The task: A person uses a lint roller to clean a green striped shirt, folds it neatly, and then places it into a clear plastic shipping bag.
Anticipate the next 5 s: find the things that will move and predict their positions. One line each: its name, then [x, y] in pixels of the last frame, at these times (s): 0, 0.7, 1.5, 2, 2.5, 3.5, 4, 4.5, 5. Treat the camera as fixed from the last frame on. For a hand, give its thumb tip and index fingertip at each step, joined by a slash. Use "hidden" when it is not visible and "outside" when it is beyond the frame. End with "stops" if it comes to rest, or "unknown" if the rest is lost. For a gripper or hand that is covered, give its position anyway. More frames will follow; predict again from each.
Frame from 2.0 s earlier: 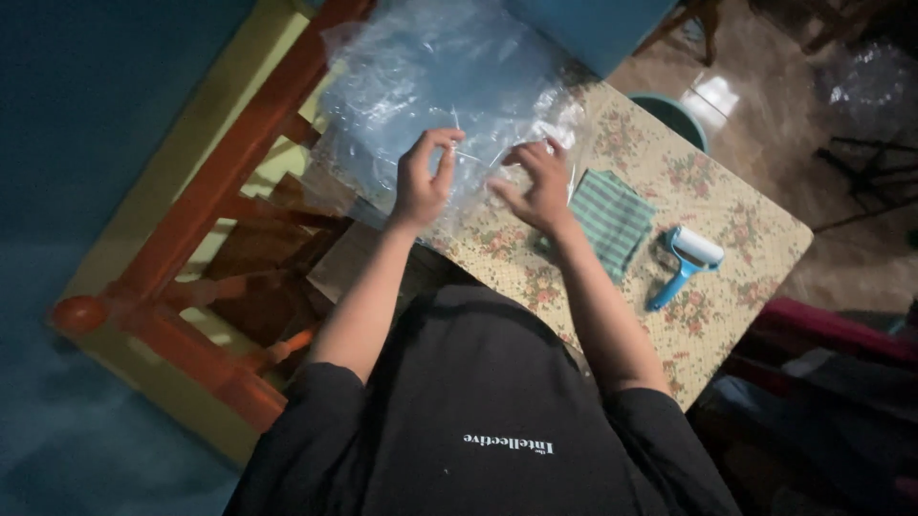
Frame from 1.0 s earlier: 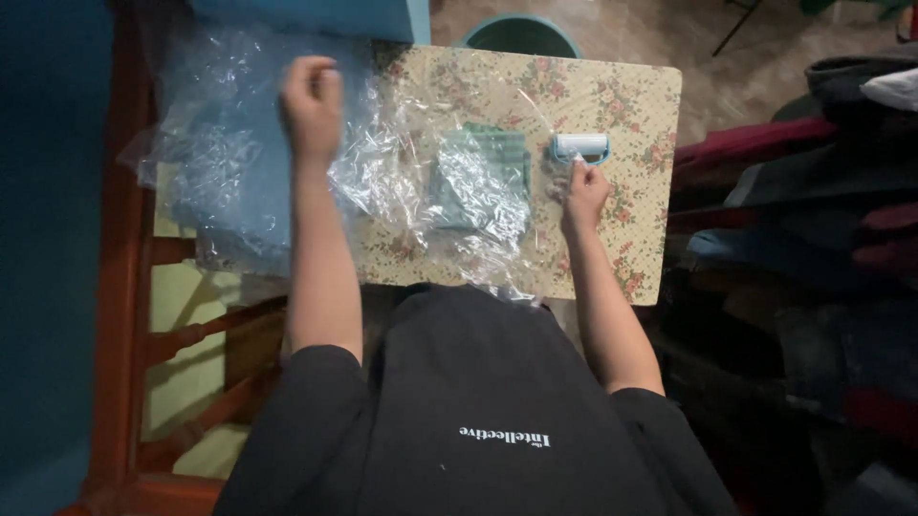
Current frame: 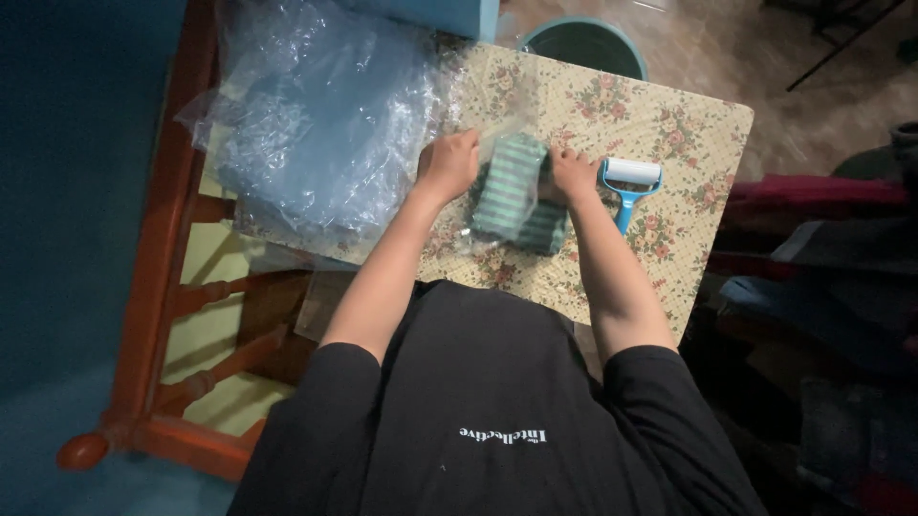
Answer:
green striped shirt: [519, 193] [529, 209] [619, 190] [515, 166] [527, 155] [511, 184] [508, 173] [483, 160] [505, 162]
clear plastic bag: [485, 155] [489, 162] [495, 177] [556, 166] [546, 172] [529, 198] [525, 193] [506, 185] [514, 196]
left hand: [474, 150]/[473, 153] [488, 147]/[483, 153] [518, 143]/[507, 148] [581, 186]/[584, 182] [505, 160]/[442, 136] [487, 197]/[467, 194] [488, 196]/[474, 203] [484, 211]/[462, 204] [465, 197]/[453, 150]
right hand: [557, 168]/[554, 150] [562, 213]/[563, 198] [588, 239]/[630, 200] [523, 227]/[544, 194] [508, 202]/[531, 184] [531, 214]/[538, 217] [540, 201]/[545, 194] [527, 200]/[538, 183] [530, 269]/[525, 267]

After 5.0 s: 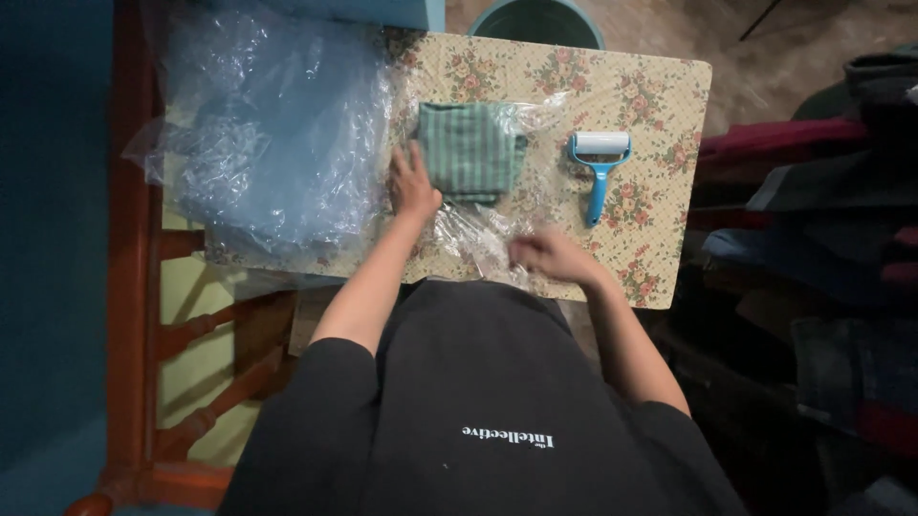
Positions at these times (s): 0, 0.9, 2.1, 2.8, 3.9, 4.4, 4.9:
clear plastic bag: [485, 183] [484, 179] [491, 189] [490, 179] [499, 159] stops
left hand: [436, 191]/[416, 145] [464, 221]/[463, 175] [408, 222]/[424, 204] [422, 217]/[422, 207] [424, 166]/[433, 185] [441, 177]/[438, 164] [463, 206]/[465, 160]
right hand: [510, 255]/[505, 254] [491, 223]/[502, 172] [573, 246]/[559, 209] [547, 244]/[554, 239] [568, 174]/[565, 188] [560, 162]/[563, 176] [519, 160]/[537, 137]

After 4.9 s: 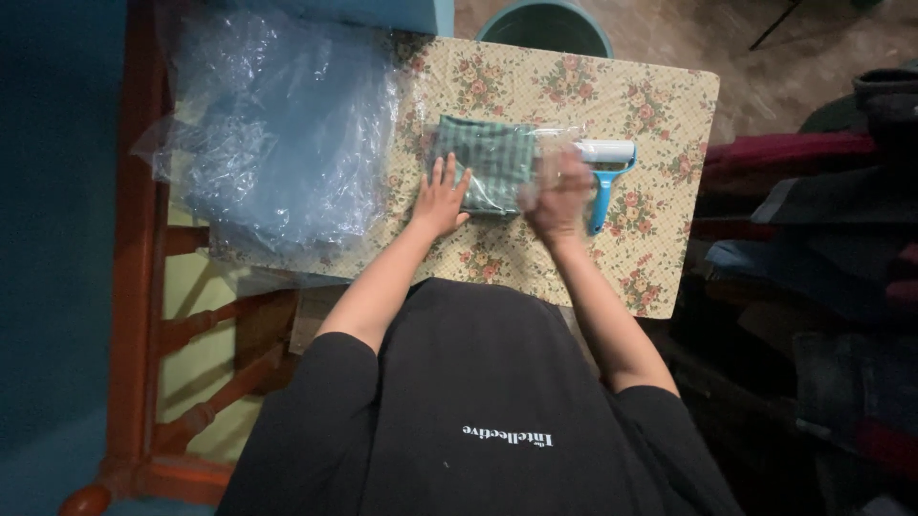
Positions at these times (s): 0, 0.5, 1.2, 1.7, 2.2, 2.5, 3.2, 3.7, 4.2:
green striped shirt: [483, 166] [483, 166] [486, 164] [490, 156] [488, 198] stops
clear plastic bag: [498, 169] [498, 169] [495, 167] [494, 156] [500, 198] stops
left hand: [465, 218]/[467, 173] [438, 194]/[459, 156] [435, 214]/[449, 158] [442, 134]/[436, 152] [462, 190]/[438, 177] [448, 194]/[429, 181] [481, 220]/[476, 185] [464, 209]/[462, 176] [466, 211]/[453, 161]
right hand: [521, 175]/[538, 153] [519, 192]/[505, 156] [523, 222]/[508, 155] [527, 162]/[538, 170] [546, 202]/[563, 179] [558, 194]/[578, 187] [491, 220]/[507, 183] [514, 225]/[529, 194] [515, 228]/[528, 249]

